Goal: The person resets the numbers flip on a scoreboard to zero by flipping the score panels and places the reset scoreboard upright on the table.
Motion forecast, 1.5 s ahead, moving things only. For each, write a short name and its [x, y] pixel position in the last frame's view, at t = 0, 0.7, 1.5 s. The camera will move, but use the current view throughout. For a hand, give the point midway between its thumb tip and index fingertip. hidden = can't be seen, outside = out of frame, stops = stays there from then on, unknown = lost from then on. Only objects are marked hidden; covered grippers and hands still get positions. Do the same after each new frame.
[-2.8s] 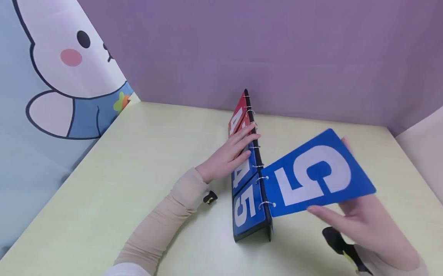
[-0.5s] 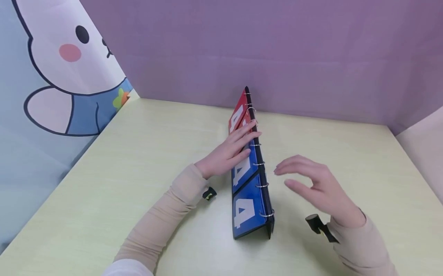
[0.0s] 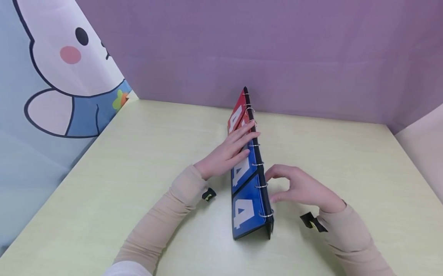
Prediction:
blue score card (4/3): hidden [271, 205] [285, 200]
right hand: [263, 191] [268, 198] [287, 192]

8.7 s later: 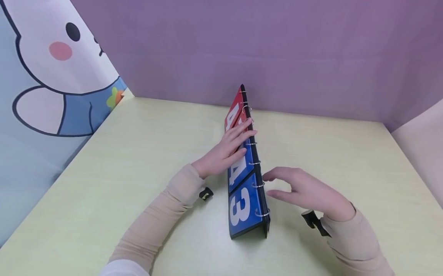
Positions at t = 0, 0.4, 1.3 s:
right hand: [264, 186] [265, 199] unknown

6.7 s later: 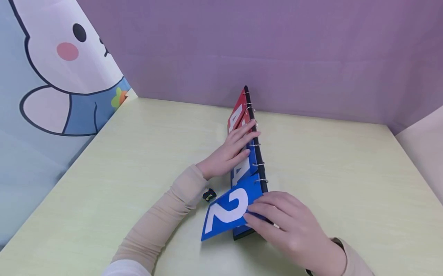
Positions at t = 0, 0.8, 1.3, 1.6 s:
blue score card (3/2): [230, 210] [242, 210] [244, 210] [248, 209]
right hand: [247, 221] [250, 225] [249, 237] [281, 194]

